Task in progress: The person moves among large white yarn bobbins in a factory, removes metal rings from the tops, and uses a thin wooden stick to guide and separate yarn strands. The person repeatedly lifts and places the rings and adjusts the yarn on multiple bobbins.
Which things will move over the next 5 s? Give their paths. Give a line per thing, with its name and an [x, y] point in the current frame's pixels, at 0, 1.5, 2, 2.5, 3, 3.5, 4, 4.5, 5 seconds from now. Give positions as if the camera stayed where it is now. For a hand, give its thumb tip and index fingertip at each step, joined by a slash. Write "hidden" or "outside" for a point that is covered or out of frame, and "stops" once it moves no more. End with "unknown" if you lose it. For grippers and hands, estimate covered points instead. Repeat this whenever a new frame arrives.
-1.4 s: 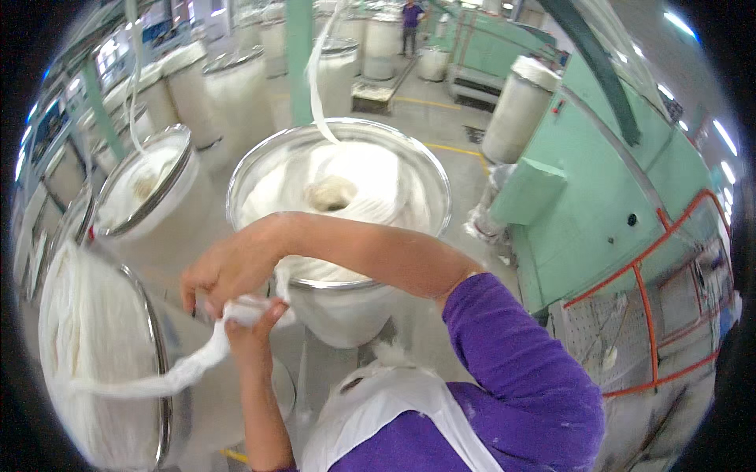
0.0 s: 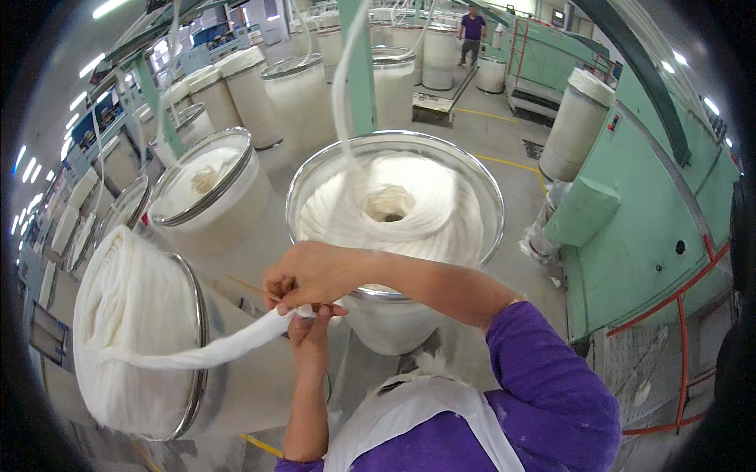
thin wooden stick: [253, 287] [254, 458] outside hidden [84, 393] [85, 323] [98, 267] [98, 255] [101, 246]
partly filled sliver can with metal rim and red label: hidden hidden [171, 250] [171, 250] [171, 250] [166, 239] [163, 240] [153, 228] [145, 218]
partly filled sliver can with metal rim and red label: hidden [124, 266] [124, 266] [124, 266] [124, 266] [124, 266] [97, 250] [94, 235] [96, 220]
white sliver strand: [230, 347] [196, 441] hidden hidden hidden hidden hidden hidden hidden
left hand: [324, 306]/[326, 297] outside outside outside [100, 382]/[102, 380] [93, 300]/[92, 294] [77, 275]/[76, 276] [91, 247]/[90, 251] [97, 217]/[100, 211]
right hand: [284, 318]/[282, 306] [251, 459]/[251, 455] outside unknown

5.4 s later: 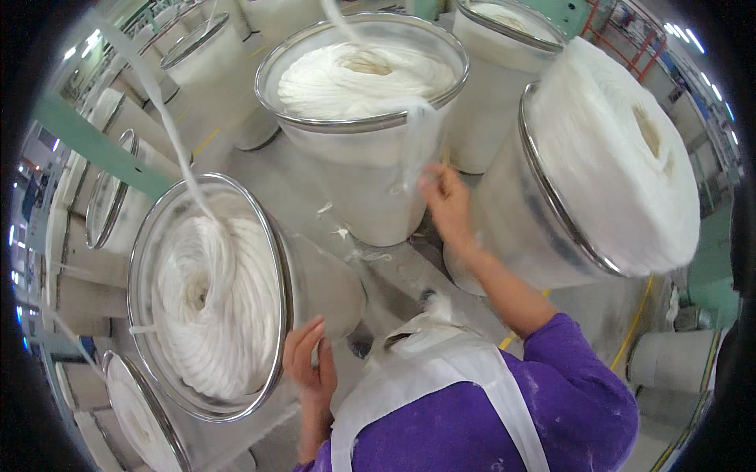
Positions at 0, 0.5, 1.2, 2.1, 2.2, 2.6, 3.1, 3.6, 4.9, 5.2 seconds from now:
thin wooden stick: [444, 163] [446, 130] [480, 266] [446, 319] [444, 323] [433, 338] [314, 449] outside hidden outside
flat white sliver tail: [417, 142] [421, 120] [423, 186] [388, 182] [386, 194] [400, 162] stops
left hand: [322, 340]/[320, 327] [334, 130]/[329, 115] [406, 186]/[405, 180] [398, 246]/[404, 250] [386, 276]/[392, 279] [346, 375]/[353, 372] outside/[343, 470] outside outside outside
right hand: [419, 184]/[423, 174] [420, 135]/[417, 142] [462, 271]/[452, 273] [458, 306]/[467, 316] [456, 310]/[465, 318] [441, 349]/[449, 347] [358, 403]/[351, 393] outside outside outside

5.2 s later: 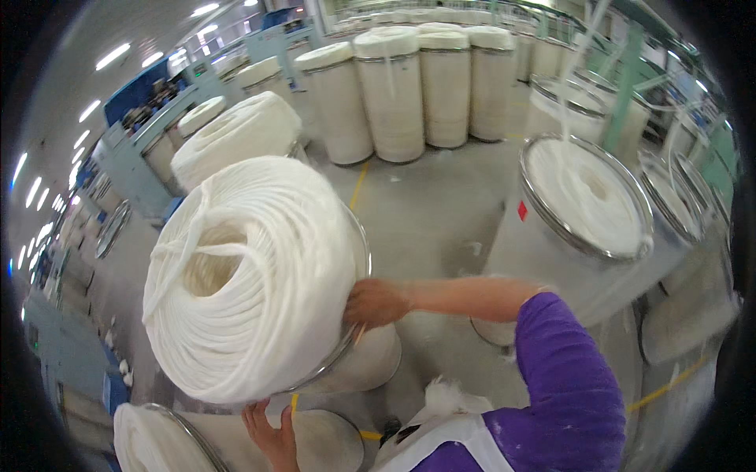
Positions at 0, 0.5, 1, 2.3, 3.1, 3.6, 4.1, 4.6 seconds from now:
thin wooden stick: [358, 334] [440, 425] outside hidden hidden hidden [718, 298] [722, 282]
partly filled sliver can with metal rim and red label: [664, 218] [664, 218] [664, 218] [664, 218] [664, 218] [661, 213] [655, 204] [661, 198]
full can heaped with white sliver: [266, 283] [333, 321] [406, 362] [653, 418] [702, 367] [710, 354] [722, 329] hidden
left hand: [285, 409]/[263, 403] [331, 461]/[313, 435] outside/[336, 440] [605, 431]/[613, 420] [685, 365]/[697, 357] [695, 262]/[700, 251] [684, 226]/[688, 219] [691, 222]/[693, 215]
right hand: [360, 338]/[351, 322] [428, 424]/[423, 395] outside outside unknown

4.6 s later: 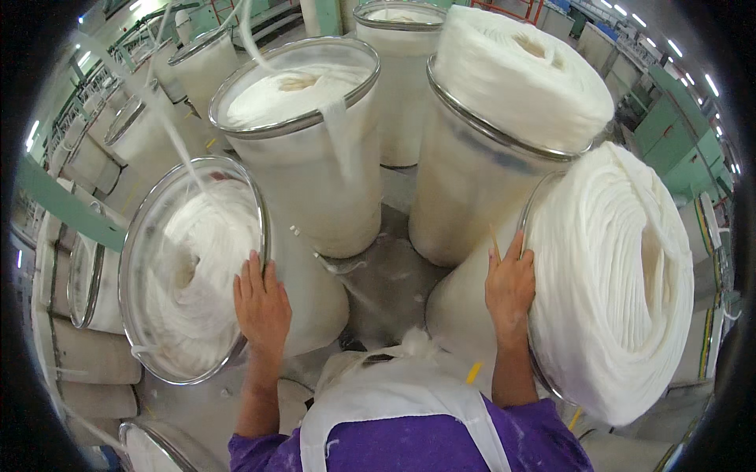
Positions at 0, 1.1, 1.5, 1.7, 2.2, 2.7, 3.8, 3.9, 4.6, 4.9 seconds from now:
thin wooden stick: [494, 242] [513, 228] [494, 216] [485, 210] [456, 321] [469, 348] [438, 341] [436, 340] hidden hidden
full can heaped with white sliver: [579, 289] [582, 296] [597, 298] [593, 294] [581, 282] stops
full can heaped with white sliver: [502, 130] [516, 97] [509, 104] [515, 106] [507, 129] stops
white sliver strand: hidden hidden hidden [634, 204] [634, 204] [704, 231] [577, 168] [572, 163] [471, 296] [496, 281]
left hand: [277, 285]/[270, 264] [543, 150]/[535, 140] [554, 139]/[547, 129] [551, 142]/[545, 131] [662, 156]/[655, 153] [720, 210]/[713, 220] [569, 164]/[540, 164] [561, 149]/[534, 153] [340, 280]/[345, 283] [436, 290]/[429, 287]
right hand: [493, 253]/[521, 237] [508, 232]/[521, 226] [494, 224]/[507, 230] [489, 219]/[500, 224] [460, 324]/[459, 312] [473, 352]/[470, 336] [435, 342]/[432, 334] [434, 341]/[430, 334] [453, 281]/[475, 257] [431, 294]/[439, 270]

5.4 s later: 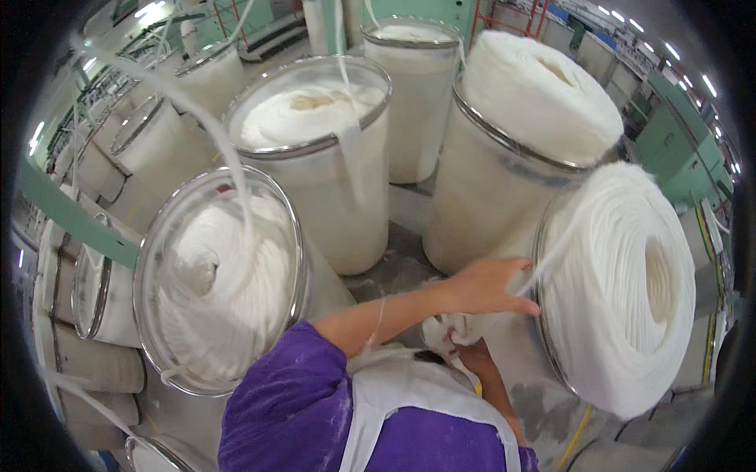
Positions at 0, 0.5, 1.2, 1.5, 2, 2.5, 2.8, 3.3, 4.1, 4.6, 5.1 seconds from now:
thin wooden stick: hidden [471, 364] [456, 348] [448, 340] [433, 324] [454, 279] [468, 243] [458, 231] [437, 208] [453, 220] [470, 225]
flat white sliver tail: [353, 163] [353, 163] [354, 149] [368, 146] [371, 188] [371, 193] [379, 185] [374, 183] [370, 164] [355, 163] [358, 164]
white sliver strand: [537, 274] [524, 234] [539, 240] [539, 240] [539, 240] [522, 241] [510, 225] [516, 220] [521, 209] [530, 215] [526, 219]
left hand: [535, 303]/[526, 279] [478, 245]/[488, 249] [371, 165]/[343, 164] [397, 163]/[401, 166] [380, 220]/[390, 218] [397, 240]/[410, 241] [419, 230]/[430, 230] [413, 218]/[422, 211] [421, 203]/[431, 190] [424, 196]/[432, 198] [435, 203]/[436, 192]
right hand: [452, 334]/[453, 327] [460, 377]/[457, 381] [467, 391]/[467, 389] [473, 393]/[475, 393] [463, 337]/[467, 324] [466, 261]/[472, 259] [434, 234]/[441, 232] [439, 231]/[442, 230] [470, 235]/[461, 233] [477, 239]/[468, 234] [501, 245]/[509, 248]

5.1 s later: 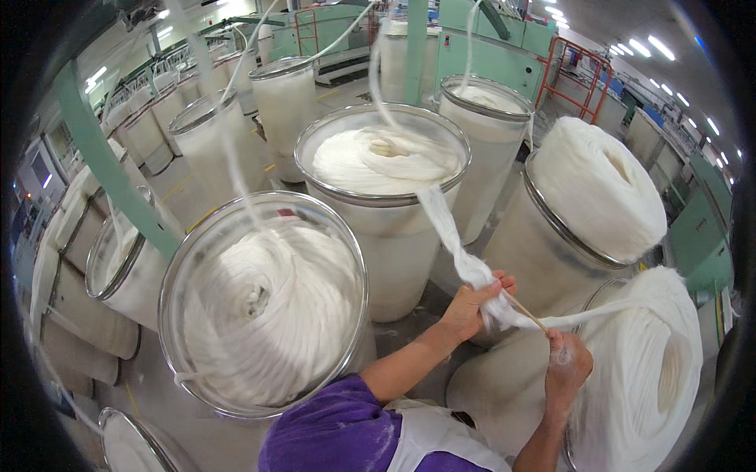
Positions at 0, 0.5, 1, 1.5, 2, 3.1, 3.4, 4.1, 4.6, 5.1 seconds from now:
thin wooden stick: [526, 312] [523, 306] [525, 321] [523, 337] [577, 438] hidden hidden [246, 468] hidden hidden
partly filled sliver can with metal rim and red label: [266, 304] [266, 304] [266, 304] [266, 304] [266, 304] [270, 311] [273, 308] [259, 328] [259, 328] hidden
partly filled sliver can with metal rim and red label: [142, 446] [142, 446] [142, 446] [142, 446] [142, 446] [142, 446] [142, 446] [142, 446] outside [147, 439]
flat white sliver tail: [452, 242] [443, 246] [470, 246] [464, 250] [417, 252] [396, 269] [396, 269] hidden hidden hidden
white sliver strand: [579, 317] [573, 317] [558, 310] [555, 317] [521, 320] [452, 377] [452, 377] hidden hidden hidden
short white sliver tail: [187, 378] [187, 378] [187, 378] [187, 378] [187, 378] [191, 388] [211, 401] hidden hidden hidden
left hand: [498, 285]/[499, 273] [492, 276]/[496, 262] [483, 261]/[490, 251] [488, 254]/[501, 255] [446, 284]/[453, 289] [189, 400]/[199, 396] [203, 418]/[215, 415] outside outside outside
right hand: [549, 334]/[555, 337] [544, 330]/[551, 331] [532, 338]/[540, 336] [532, 356]/[538, 348] [587, 438]/[590, 435] [297, 403]/[298, 396] [323, 381]/[328, 376] [229, 466]/[235, 463] outside [161, 424]/[167, 419]

